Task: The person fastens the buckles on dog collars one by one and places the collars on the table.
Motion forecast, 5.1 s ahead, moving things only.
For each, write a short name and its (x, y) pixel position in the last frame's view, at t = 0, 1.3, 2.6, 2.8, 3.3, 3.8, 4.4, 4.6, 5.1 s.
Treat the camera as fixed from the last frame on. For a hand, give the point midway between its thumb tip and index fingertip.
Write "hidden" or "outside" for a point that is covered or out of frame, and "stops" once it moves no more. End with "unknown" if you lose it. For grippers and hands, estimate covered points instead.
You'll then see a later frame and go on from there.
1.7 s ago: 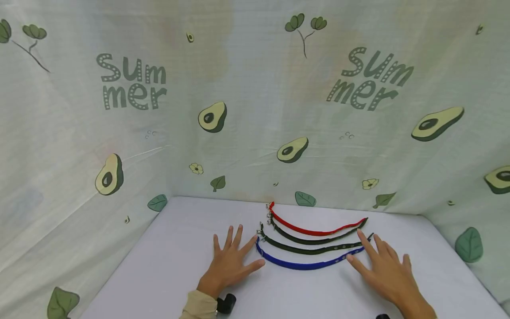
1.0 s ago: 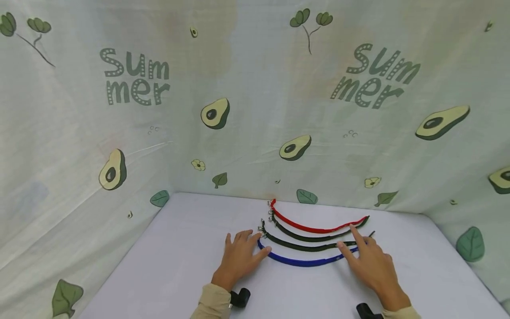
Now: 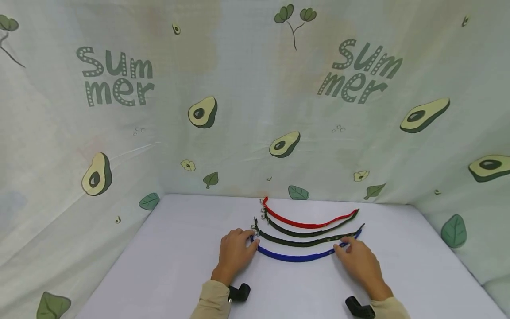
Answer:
blue dog collar: (300, 259) (304, 270) (302, 271) (300, 271) (301, 273) (295, 272) (294, 270) (294, 272) (300, 278)
left hand: (257, 241) (264, 246) (253, 227) (253, 224) (256, 227) (258, 221) (266, 214) (266, 215) (276, 222)
right hand: (343, 247) (343, 246) (342, 239) (341, 238) (337, 232) (323, 213) (314, 217) stops

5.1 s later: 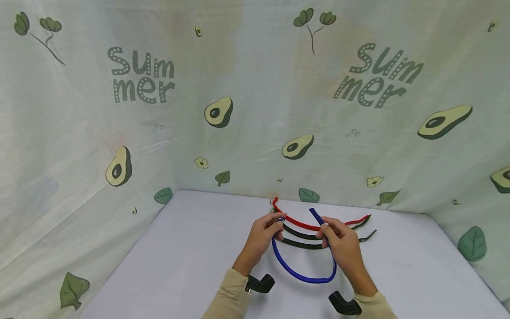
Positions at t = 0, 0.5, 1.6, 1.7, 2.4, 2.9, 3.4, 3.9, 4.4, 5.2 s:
left hand: (286, 222) (288, 222) (291, 219) (291, 219) (293, 221) (301, 228) (302, 225) (301, 223) (294, 218) (296, 220)
right hand: (324, 224) (324, 226) (308, 235) (308, 235) (307, 234) (306, 232) (304, 233) (303, 235) (305, 236) (310, 236)

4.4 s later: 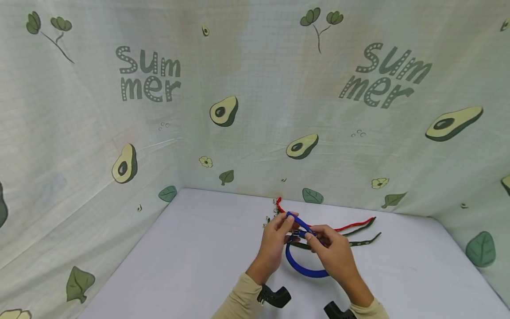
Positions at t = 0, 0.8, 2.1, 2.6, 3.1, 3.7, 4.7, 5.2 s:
blue dog collar: (309, 273) (311, 273) (298, 276) (300, 275) (300, 274) (301, 270) (298, 265) (300, 263)
left hand: (298, 218) (301, 220) (309, 237) (312, 237) (309, 234) (312, 234) (309, 232) (308, 231)
right hand: (309, 236) (315, 236) (325, 223) (323, 228) (320, 228) (325, 230) (321, 229) (315, 226)

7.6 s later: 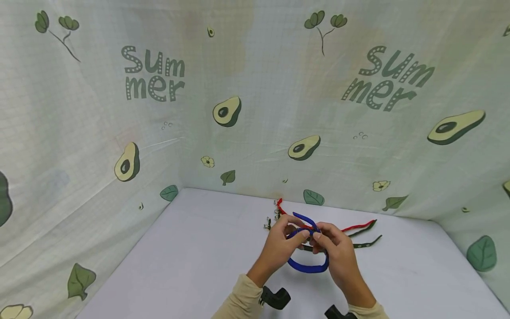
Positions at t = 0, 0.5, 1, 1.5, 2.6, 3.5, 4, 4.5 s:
blue dog collar: (308, 269) (305, 270) (306, 271) (302, 274) (297, 273) (295, 277) (296, 284) (296, 285)

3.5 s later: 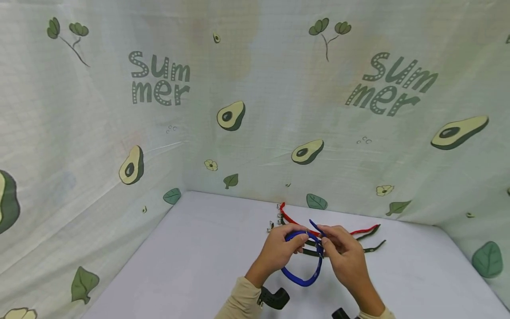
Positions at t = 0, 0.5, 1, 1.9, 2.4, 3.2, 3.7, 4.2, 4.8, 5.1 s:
blue dog collar: (300, 282) (301, 288) (305, 291) (304, 286) (299, 284) (300, 289) (298, 290) (297, 290) (292, 295) (285, 284)
left hand: (311, 237) (314, 243) (313, 242) (312, 241) (311, 240) (313, 242) (308, 235) (304, 239) (295, 249) (284, 243)
right hand: (324, 235) (321, 239) (323, 233) (328, 235) (325, 239) (323, 245) (320, 243) (314, 247) (308, 249) (304, 251)

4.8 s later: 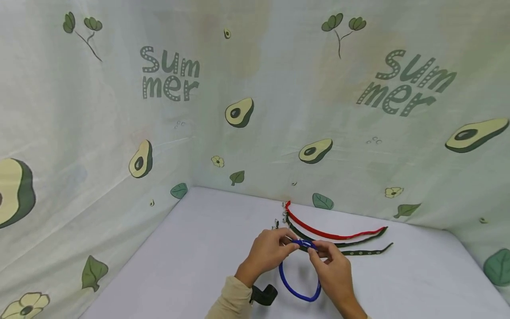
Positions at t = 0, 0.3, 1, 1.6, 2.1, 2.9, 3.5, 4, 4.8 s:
blue dog collar: (298, 295) (292, 284) (269, 276) (255, 264) (250, 263) (251, 263) (246, 264) stops
left hand: (300, 248) (290, 242) (265, 238) (249, 234) (241, 236) (240, 232) (254, 226) (286, 244) (301, 249)
right hand: (314, 249) (309, 251) (288, 257) (272, 252) (265, 252) (265, 253) (284, 248) (334, 250) (374, 256)

